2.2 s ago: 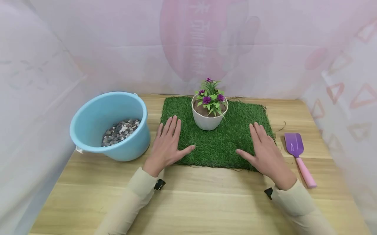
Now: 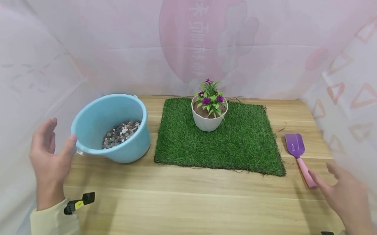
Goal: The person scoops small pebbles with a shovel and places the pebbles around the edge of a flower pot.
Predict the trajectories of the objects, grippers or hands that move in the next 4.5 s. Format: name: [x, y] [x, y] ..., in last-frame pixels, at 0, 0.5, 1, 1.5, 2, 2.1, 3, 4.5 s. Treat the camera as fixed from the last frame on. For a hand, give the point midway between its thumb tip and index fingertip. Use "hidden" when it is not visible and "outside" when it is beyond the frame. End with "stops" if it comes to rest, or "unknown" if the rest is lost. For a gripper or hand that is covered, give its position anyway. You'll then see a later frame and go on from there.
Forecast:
light blue plastic bucket: [112, 128] [112, 128] [112, 128] [112, 128] [112, 129] [112, 129] [113, 129] [117, 139]
purple shovel with pink handle: [299, 159] [299, 159] [299, 159] [299, 159] [302, 158] [302, 157] [303, 152] [303, 154]
left hand: [59, 129] [63, 120] [72, 119] [77, 118] [79, 118] [80, 118] [82, 115] [83, 128]
right hand: [312, 168] [307, 172] [300, 176] [299, 176] [304, 168] [304, 167] [307, 161] [308, 162]

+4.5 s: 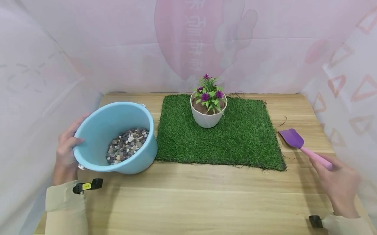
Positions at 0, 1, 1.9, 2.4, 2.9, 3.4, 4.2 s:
light blue plastic bucket: [116, 138] [116, 155] [129, 175] [138, 175] [150, 175] [161, 175] [173, 173]
purple shovel with pink handle: [303, 149] [303, 154] [297, 151] [293, 150] [291, 149] [289, 148] [273, 146]
left hand: [81, 127] [82, 141] [92, 156] [102, 153] [115, 151] [123, 151] [137, 147]
right hand: [308, 157] [309, 163] [305, 161] [302, 159] [301, 159] [302, 158] [291, 156]

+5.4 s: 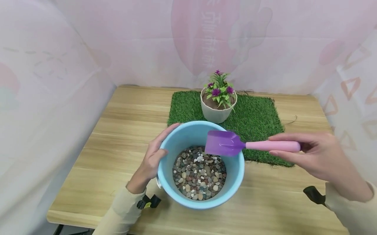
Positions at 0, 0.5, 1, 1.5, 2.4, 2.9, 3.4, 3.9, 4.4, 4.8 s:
purple shovel with pink handle: [247, 146] [229, 152] [225, 156] [220, 159] [211, 160] [208, 158] [207, 159] stops
right hand: [269, 149] [242, 154] unknown

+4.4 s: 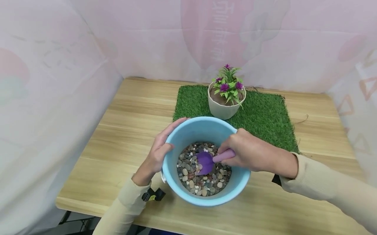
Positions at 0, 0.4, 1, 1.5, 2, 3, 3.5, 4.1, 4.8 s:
purple shovel with pink handle: [216, 159] [214, 159] [210, 158] [206, 158] [205, 160] [208, 159] [207, 158] [213, 156] [227, 150]
scoopful of small pebbles: hidden hidden hidden hidden [185, 169] [184, 169] [184, 169] [184, 169] [193, 158]
right hand: [212, 159] [209, 160] [206, 159] [202, 159] [200, 161] [209, 159] [208, 158] [220, 153] [238, 147]

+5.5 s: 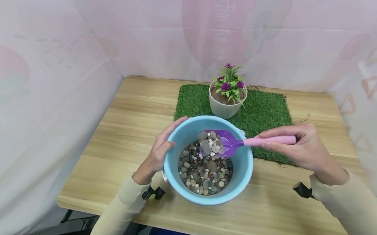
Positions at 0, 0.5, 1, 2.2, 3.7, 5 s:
purple shovel with pink handle: [246, 142] [256, 137] [268, 131] [283, 118] [274, 107] [262, 96]
scoopful of small pebbles: [210, 144] [222, 135] [233, 127] [253, 110] [250, 99] [244, 97]
right hand: [260, 142] [272, 138] [285, 131] [299, 120] [283, 109] [263, 93]

